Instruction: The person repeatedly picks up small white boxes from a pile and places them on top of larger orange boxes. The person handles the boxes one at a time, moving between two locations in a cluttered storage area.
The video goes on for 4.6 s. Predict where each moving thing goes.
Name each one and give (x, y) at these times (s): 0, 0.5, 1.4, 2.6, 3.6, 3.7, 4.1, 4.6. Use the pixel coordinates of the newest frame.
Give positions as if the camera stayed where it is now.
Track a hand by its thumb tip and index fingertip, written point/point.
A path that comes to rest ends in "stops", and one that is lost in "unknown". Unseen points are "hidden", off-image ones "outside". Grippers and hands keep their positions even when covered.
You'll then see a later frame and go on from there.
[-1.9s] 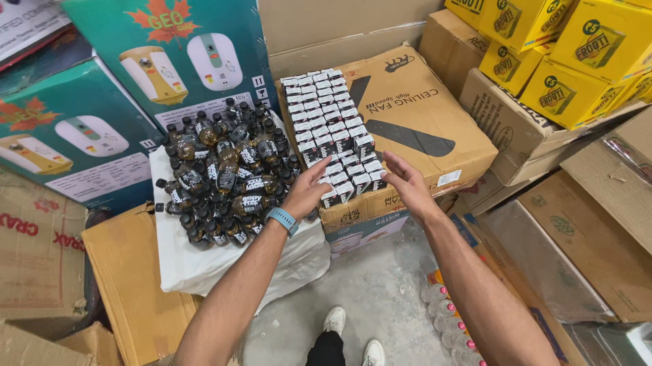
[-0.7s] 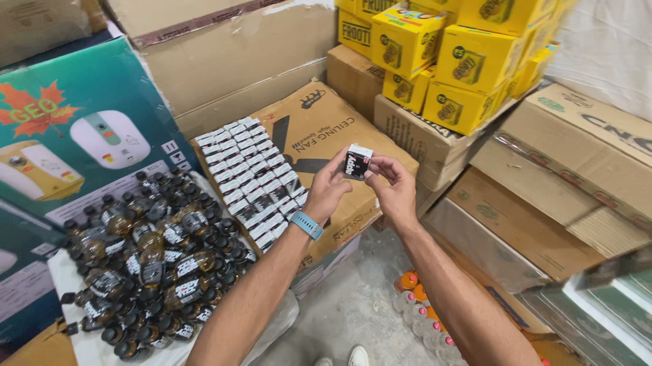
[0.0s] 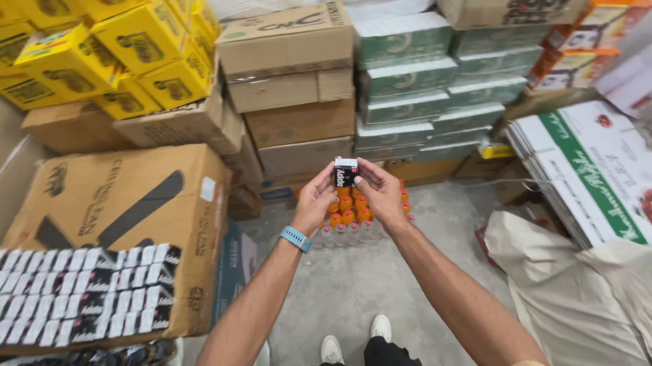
small black and white Appy juice carton: (345, 173) outside outside outside outside outside outside hidden
left hand: (339, 199)/(335, 161) (631, 270)/outside outside outside outside outside outside outside
right hand: (353, 180)/(357, 156) outside outside outside outside outside outside outside

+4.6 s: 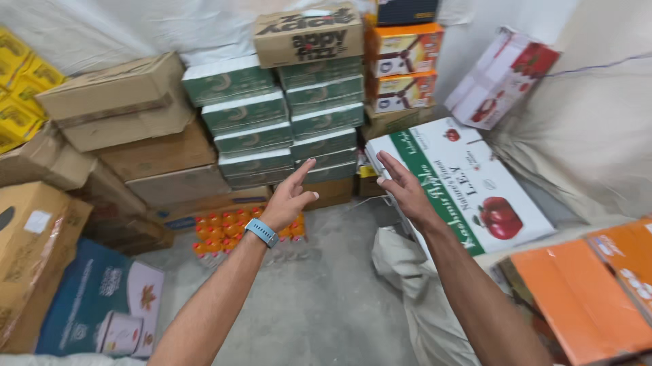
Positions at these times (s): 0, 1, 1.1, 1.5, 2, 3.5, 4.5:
small black and white Appy juice carton: hidden hidden hidden hidden outside outside (347, 240)
left hand: (316, 197)/(315, 160) outside outside outside outside outside (336, 247)/(337, 227)
right hand: (379, 182)/(381, 151) outside outside outside outside outside (347, 253)/(361, 228)

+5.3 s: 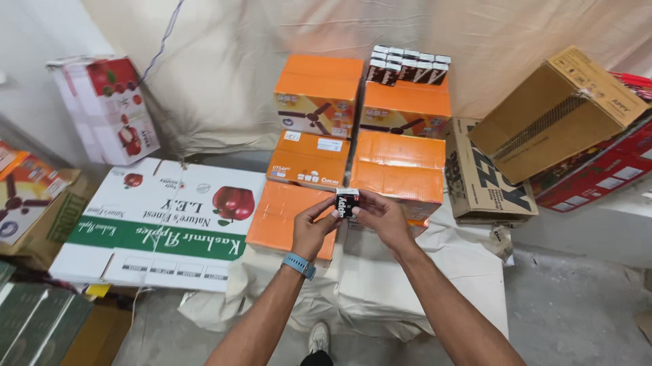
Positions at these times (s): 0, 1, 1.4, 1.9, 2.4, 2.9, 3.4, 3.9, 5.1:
small black and white Appy juice carton: (346, 203) (407, 92) (406, 82) (402, 78) stops
left hand: (338, 212)/(334, 197) (406, 108)/(400, 89) (406, 105)/(397, 87) (392, 96)/(382, 77) (353, 135)/(342, 101) (211, 250)/(180, 198) outside unknown
right hand: (352, 211)/(358, 190) (410, 99)/(419, 85) (407, 92)/(415, 83) (421, 88)/(424, 77) (377, 121)/(373, 98) (239, 199)/(216, 166) outside unknown

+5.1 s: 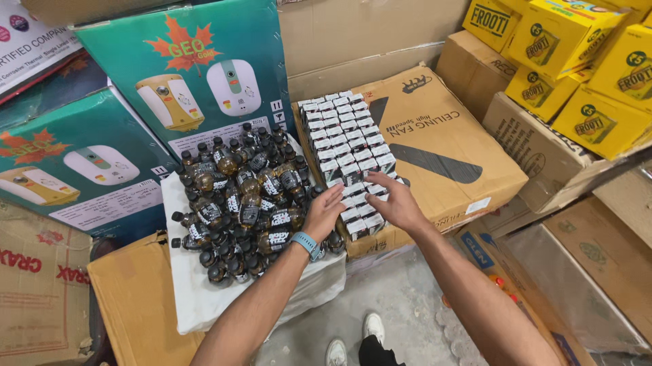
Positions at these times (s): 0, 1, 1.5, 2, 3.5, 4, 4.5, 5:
small black and white Appy juice carton: (354, 190) (349, 156) (373, 181) (476, 298) hidden hidden hidden hidden
left hand: (346, 207)/(342, 182) (344, 168)/(336, 146) (366, 184)/(362, 163) (461, 295)/(470, 269) unknown
right hand: (367, 197)/(364, 177) (355, 161)/(352, 143) (379, 187)/(384, 161) (474, 311)/(498, 286) unknown

